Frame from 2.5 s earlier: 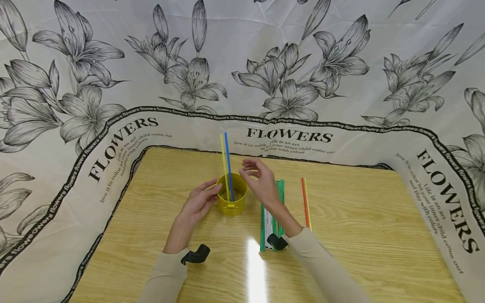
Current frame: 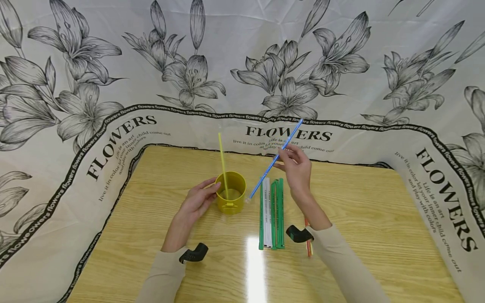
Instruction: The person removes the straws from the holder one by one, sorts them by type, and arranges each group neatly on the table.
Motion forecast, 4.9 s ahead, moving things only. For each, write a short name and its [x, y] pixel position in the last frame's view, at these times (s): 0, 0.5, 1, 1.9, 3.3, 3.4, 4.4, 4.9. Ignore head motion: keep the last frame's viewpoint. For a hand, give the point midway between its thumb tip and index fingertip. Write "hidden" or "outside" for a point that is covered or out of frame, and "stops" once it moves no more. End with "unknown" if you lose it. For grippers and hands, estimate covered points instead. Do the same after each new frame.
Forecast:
blue straw: [276, 159] [288, 173] [302, 185] [317, 208] [312, 214] stops
right hand: [288, 149] [298, 163] [309, 174] [322, 195] [311, 188] [310, 186] [280, 167] [263, 163]

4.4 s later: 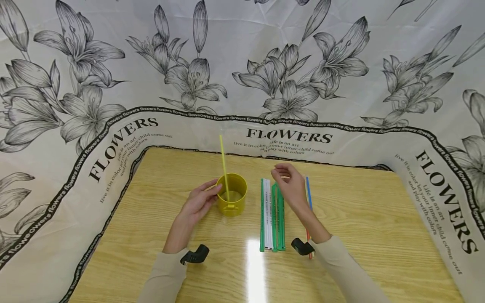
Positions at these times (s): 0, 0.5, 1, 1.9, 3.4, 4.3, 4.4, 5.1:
yellow straw: [224, 167] [224, 167] [224, 167] [223, 168] [270, 159] [289, 178] [293, 180] [313, 197]
right hand: [281, 169] [264, 165] [246, 166] [232, 169] [281, 152] [299, 169] [302, 172] [321, 185]

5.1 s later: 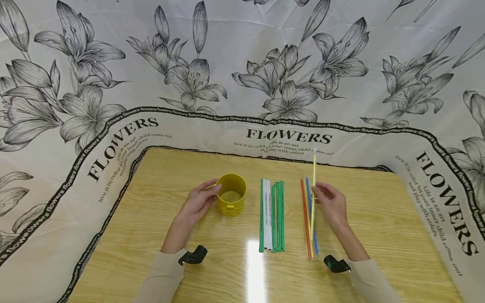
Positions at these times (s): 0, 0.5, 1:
yellow straw: [313, 198] [321, 207] [315, 216]
right hand: [320, 186] [327, 195] [322, 202]

